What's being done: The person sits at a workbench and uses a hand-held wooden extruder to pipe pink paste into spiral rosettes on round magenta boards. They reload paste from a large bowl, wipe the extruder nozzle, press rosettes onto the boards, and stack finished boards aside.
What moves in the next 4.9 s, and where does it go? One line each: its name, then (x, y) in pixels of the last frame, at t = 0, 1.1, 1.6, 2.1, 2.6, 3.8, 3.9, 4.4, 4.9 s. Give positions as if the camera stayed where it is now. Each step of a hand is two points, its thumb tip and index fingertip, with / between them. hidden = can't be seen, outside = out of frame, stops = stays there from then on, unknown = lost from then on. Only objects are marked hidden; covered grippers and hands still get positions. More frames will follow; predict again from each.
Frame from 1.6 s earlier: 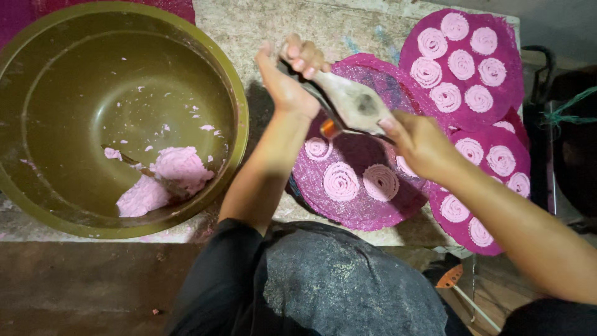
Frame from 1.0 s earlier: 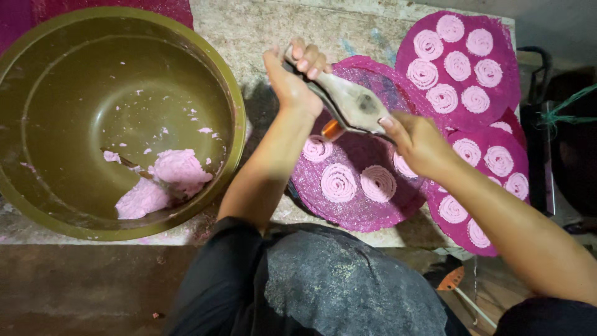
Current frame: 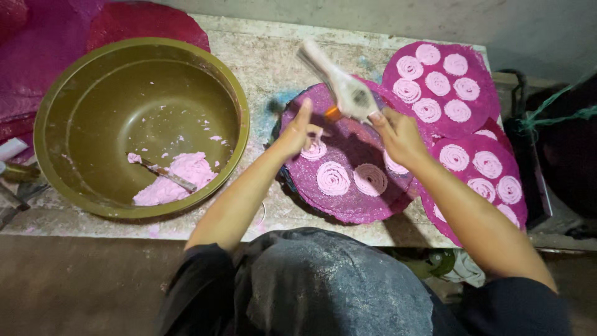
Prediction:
wooden hand extruder: (349, 95) (221, 193) (220, 169) (204, 171) (203, 166) (110, 158) (110, 157) (110, 154) (162, 151)
narrow paste spatula: (164, 174) (164, 174) (164, 174) (164, 174) (164, 174) (228, 137) (227, 149) (216, 178) (194, 136)
pink paste rosette: (314, 149) (314, 149) (314, 149) (322, 150) (325, 141) hidden hidden hidden hidden
left hand: (318, 93)/(327, 118) (173, 206)/(196, 199) (213, 201)/(217, 196) (203, 201)/(207, 192) (207, 190)/(207, 179) (132, 160)/(82, 141) (134, 160)/(82, 141) (134, 155)/(89, 138) (175, 166)/(148, 130)
right hand: (369, 107)/(373, 122) (306, 158)/(303, 153) (279, 179)/(247, 181) (317, 155)/(332, 124) (322, 144)/(323, 134) (253, 134)/(249, 131) (253, 146)/(248, 146) (243, 181)/(223, 179) (227, 132)/(218, 129)

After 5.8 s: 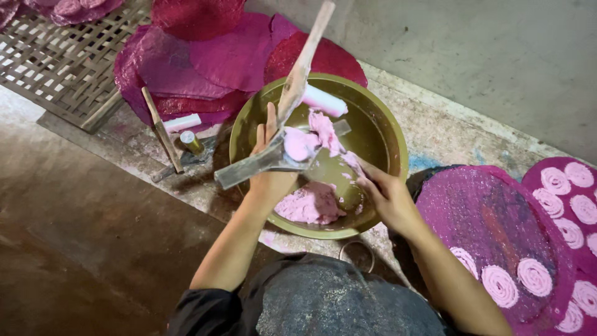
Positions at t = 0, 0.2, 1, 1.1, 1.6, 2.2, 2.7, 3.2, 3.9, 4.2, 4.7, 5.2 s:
wooden hand extruder: (293, 126) (291, 128) (303, 162) (310, 159) (305, 154) (272, 121) (230, 103) (423, 228) (467, 293) (529, 310) (524, 288) (516, 277)
narrow paste spatula: (343, 154) (324, 178) (334, 174) (322, 174) (317, 171) (313, 178) (302, 184) (303, 186) stops
round magenta mesh board: (493, 247) (493, 247) (493, 247) (493, 247) (493, 247) (493, 247) (493, 247) (493, 247) (493, 247) (456, 228) (511, 228) (511, 228)
left hand: (303, 148)/(292, 128) (302, 148)/(280, 117) (304, 177)/(299, 143) (313, 180)/(312, 145) (309, 175)/(305, 141) (286, 144)/(278, 128) (255, 126)/(245, 109) (384, 249)/(391, 220) (450, 305)/(459, 267) (399, 185)/(391, 168) (411, 228)/(398, 195) (462, 197)/(488, 191)
right hand: (356, 183)/(350, 162) (344, 195)/(340, 179) (380, 190)/(368, 176) (350, 191)/(343, 177) (347, 184)/(342, 170) (336, 194)/(328, 174) (328, 200)/(315, 182) (500, 232)/(486, 172) outside/(464, 324) outside/(493, 323) outside/(497, 309) (580, 319)/(502, 320)

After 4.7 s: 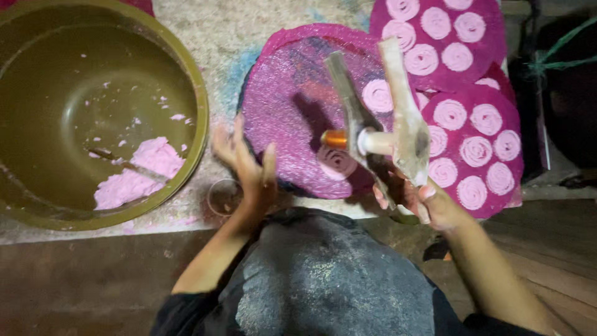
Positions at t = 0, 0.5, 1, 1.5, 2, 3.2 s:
wooden hand extruder: (382, 142) (359, 142) (402, 111) (401, 118) (369, 133) (347, 121)
large olive-green bowl: (89, 112) (89, 112) (89, 112) (94, 116) (82, 115) (110, 118)
left hand: (268, 139)/(238, 111) (278, 86)/(304, 63) (291, 108)/(258, 72) (253, 104)/(223, 81) (247, 88)/(227, 59) (265, 77)/(280, 69)
right hand: (424, 191)/(374, 170) (415, 154)/(377, 179) (455, 138)/(400, 143) (452, 146)/(391, 156) (423, 153)/(372, 160) (402, 140)/(385, 162)

